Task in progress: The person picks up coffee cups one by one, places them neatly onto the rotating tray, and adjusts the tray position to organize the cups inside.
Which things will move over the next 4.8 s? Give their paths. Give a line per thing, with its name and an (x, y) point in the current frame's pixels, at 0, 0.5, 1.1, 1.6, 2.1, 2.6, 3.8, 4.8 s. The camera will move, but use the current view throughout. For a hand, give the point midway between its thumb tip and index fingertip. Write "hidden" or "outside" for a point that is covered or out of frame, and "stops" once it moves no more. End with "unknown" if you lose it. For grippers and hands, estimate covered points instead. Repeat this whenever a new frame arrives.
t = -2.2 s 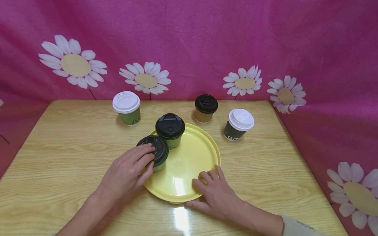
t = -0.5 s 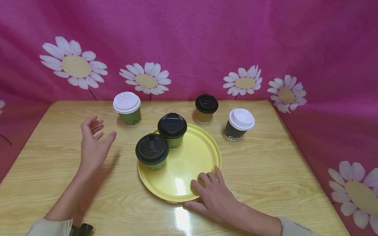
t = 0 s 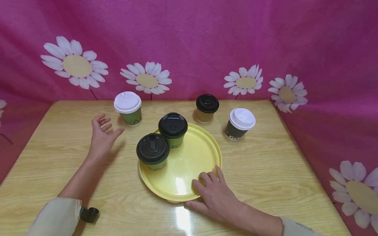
green paper cup with white lid: (129, 108) (129, 108) (129, 108) (129, 107) (129, 107) (129, 107) (132, 110) (128, 116)
left hand: (119, 121) (123, 118) (130, 113) (133, 112) (134, 110) (134, 109) (137, 111) (133, 117)

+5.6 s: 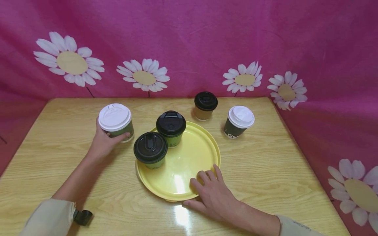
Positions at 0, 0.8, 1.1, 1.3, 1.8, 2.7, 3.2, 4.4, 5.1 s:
green paper cup with white lid: (117, 122) (112, 132) (111, 138) (110, 141) (112, 148) (111, 157) (114, 164) (134, 175) (150, 178)
left hand: (123, 122) (119, 133) (119, 137) (117, 140) (121, 148) (121, 156) (123, 164) (142, 174) (156, 177)

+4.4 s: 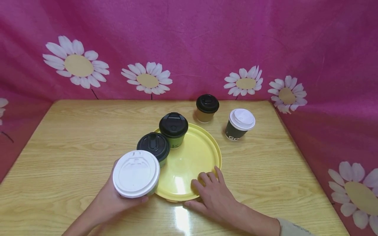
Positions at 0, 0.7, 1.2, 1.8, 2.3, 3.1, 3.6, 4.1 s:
green paper cup with white lid: (137, 174) (153, 177) (164, 180) (169, 178) (171, 178) stops
left hand: (145, 173) (158, 176) (170, 178) (173, 176) (174, 176) stops

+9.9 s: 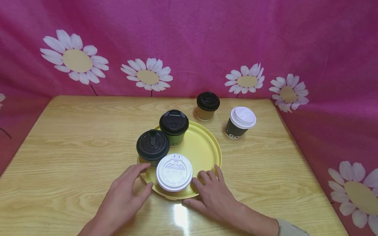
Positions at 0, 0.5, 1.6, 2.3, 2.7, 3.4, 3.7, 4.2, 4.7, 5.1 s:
left hand: (155, 172) (162, 168) (185, 178) (183, 179) (183, 178) stops
right hand: (191, 190) (191, 190) (191, 189) (191, 190) (191, 189) (196, 189) (198, 179) (204, 167) (209, 166) (210, 168)

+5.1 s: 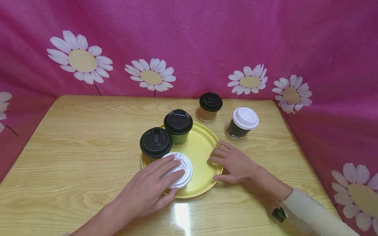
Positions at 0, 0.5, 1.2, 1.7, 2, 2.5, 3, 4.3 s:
green paper cup with white lid: (176, 172) (175, 172) (172, 169) (170, 168) (169, 167) (167, 166) (166, 164) (162, 160)
green paper cup with black lid: (157, 145) (157, 144) (157, 142) (158, 140) (158, 139) (159, 137) (160, 135) (163, 131)
green paper cup with black lid: (178, 127) (179, 127) (181, 127) (183, 127) (184, 127) (186, 126) (188, 127) (192, 128)
left hand: (182, 177) (181, 177) (178, 176) (178, 175) (177, 174) (174, 172) (172, 172) (166, 169)
right hand: (213, 168) (214, 170) (213, 174) (212, 176) (212, 177) (210, 181) (209, 184) (203, 188)

